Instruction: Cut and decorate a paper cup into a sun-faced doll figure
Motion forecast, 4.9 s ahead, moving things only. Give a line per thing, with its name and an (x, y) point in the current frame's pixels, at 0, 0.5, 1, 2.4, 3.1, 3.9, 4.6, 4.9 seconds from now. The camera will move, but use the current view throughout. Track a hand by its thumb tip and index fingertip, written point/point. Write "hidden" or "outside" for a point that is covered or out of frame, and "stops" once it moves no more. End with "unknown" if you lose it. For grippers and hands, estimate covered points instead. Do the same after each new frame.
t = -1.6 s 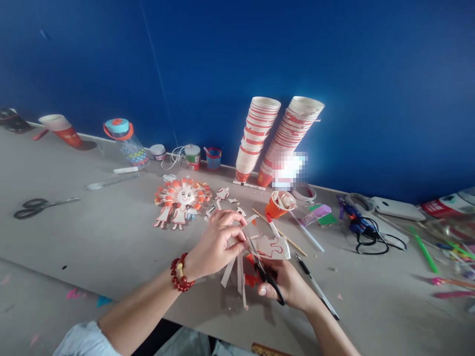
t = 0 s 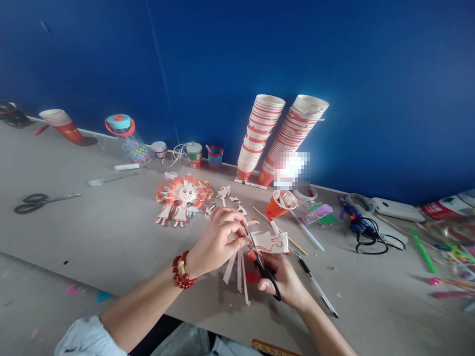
black-handled scissors: (260, 264) (268, 270) (270, 270) (273, 270) (271, 272) stops
paper cup cut into rays and a doll body: (249, 247) (255, 247) (256, 248) (258, 256) (256, 257) (255, 264) stops
left hand: (249, 238)/(246, 243) (256, 241)/(251, 247) (259, 245)/(263, 246) (257, 249)/(260, 249) (256, 244)/(249, 244) (259, 250)/(247, 249) (260, 247)/(247, 249) (261, 246)/(246, 247)
right hand: (259, 286)/(258, 276) (271, 291)/(255, 272) (277, 290)/(252, 269) (278, 286)/(253, 268) (279, 289)/(248, 271) (278, 290)/(250, 274) (276, 289)/(252, 274) (274, 287)/(250, 273)

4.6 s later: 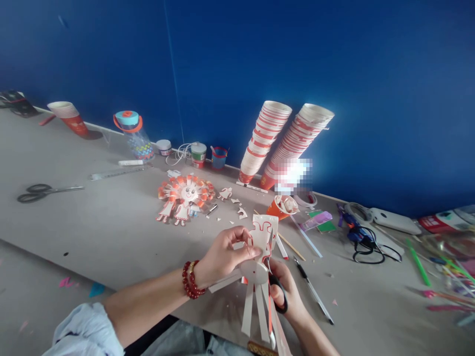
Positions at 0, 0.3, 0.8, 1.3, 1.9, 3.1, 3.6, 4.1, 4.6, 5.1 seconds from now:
black-handled scissors: (271, 276) (270, 275) (269, 274) (270, 276) (272, 278) (271, 277) (272, 270) (275, 270) (277, 272) (262, 264)
paper cup cut into rays and a doll body: (257, 265) (255, 265) (254, 264) (256, 265) (256, 267) (257, 266) (253, 253) (248, 251) (248, 259) (252, 260)
left hand: (262, 249)/(248, 250) (263, 248)/(248, 248) (262, 250)/(246, 250) (259, 242)/(254, 243) (260, 246)/(248, 245) (262, 244)/(250, 244) (251, 235)/(247, 233) (247, 228)/(242, 224) (250, 235)/(250, 225) (251, 239)/(247, 227)
right hand: (276, 291)/(252, 275) (274, 289)/(250, 274) (271, 287)/(248, 270) (276, 297)/(248, 270) (279, 298)/(253, 281) (276, 295)/(250, 274) (274, 297)/(279, 281) (279, 293)/(283, 281) (268, 285)/(288, 284) (256, 267)/(273, 272)

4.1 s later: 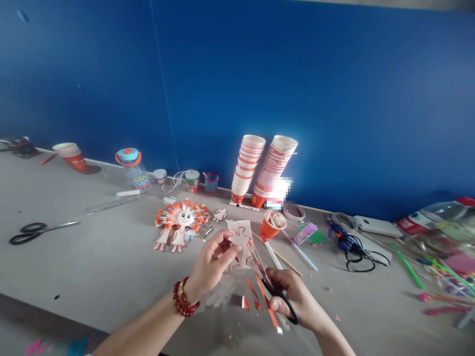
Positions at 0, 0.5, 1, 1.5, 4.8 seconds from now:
black-handled scissors: (269, 285) (271, 287) (257, 281) (257, 276) hidden
paper cup cut into rays and a doll body: (242, 269) (242, 275) (245, 276) (250, 279) (257, 282)
left hand: (239, 246)/(236, 243) (241, 251)/(241, 242) (242, 255)/(238, 244) (246, 256)/(242, 250) (247, 257)/(247, 252)
right hand: (272, 306)/(279, 297) (264, 302)/(283, 298) (252, 285)/(267, 288) (256, 283)/(263, 285) unknown

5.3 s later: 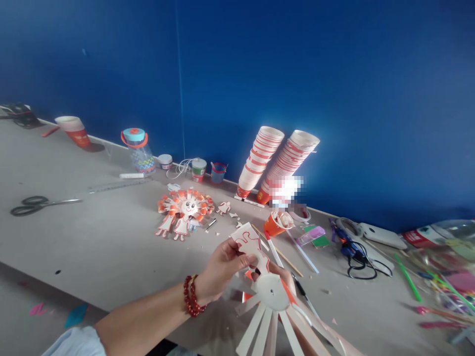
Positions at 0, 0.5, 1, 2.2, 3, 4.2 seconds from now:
paper cup cut into rays and a doll body: (266, 283) (266, 282) (248, 269) (242, 270) stops
left hand: (256, 255)/(254, 250) (255, 256)/(254, 250) (245, 243)/(242, 239) (250, 249)/(244, 248) stops

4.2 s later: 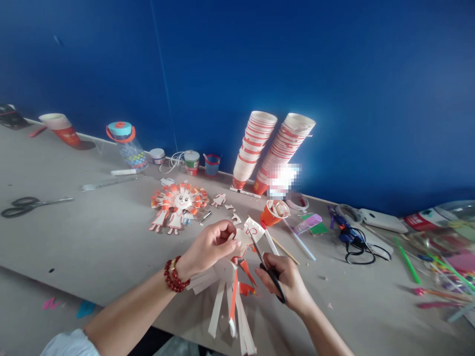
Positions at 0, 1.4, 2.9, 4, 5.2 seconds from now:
black-handled scissors: (266, 266) (264, 269) (264, 272) hidden (269, 282)
paper cup cut into rays and a doll body: (233, 264) (233, 271) (250, 280) (248, 284) (257, 291)
left hand: (242, 241)/(235, 242) (246, 248)/(237, 247) (252, 255)/(247, 255) (249, 248)/(249, 247) (251, 250)/(255, 251)
right hand: (254, 271)/(277, 276) (252, 268)/(270, 277) (252, 273)/(258, 279) unknown

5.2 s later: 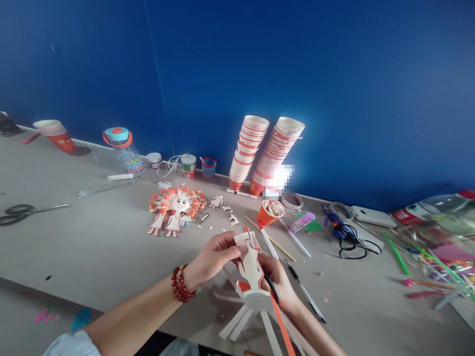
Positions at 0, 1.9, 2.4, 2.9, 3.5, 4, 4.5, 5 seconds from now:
black-handled scissors: (266, 278) hidden (253, 243) (263, 278) (261, 271) stops
paper cup cut into rays and a doll body: (255, 287) (271, 282) (266, 287) (255, 288) (247, 288) (237, 284) (227, 281) (221, 277)
left hand: (248, 247)/(252, 249) (249, 248)/(247, 261) (246, 245)/(249, 260) (244, 247)/(237, 261) (242, 247)/(232, 261) (243, 245)/(228, 257) (239, 243)/(225, 252) (236, 243)/(229, 250)

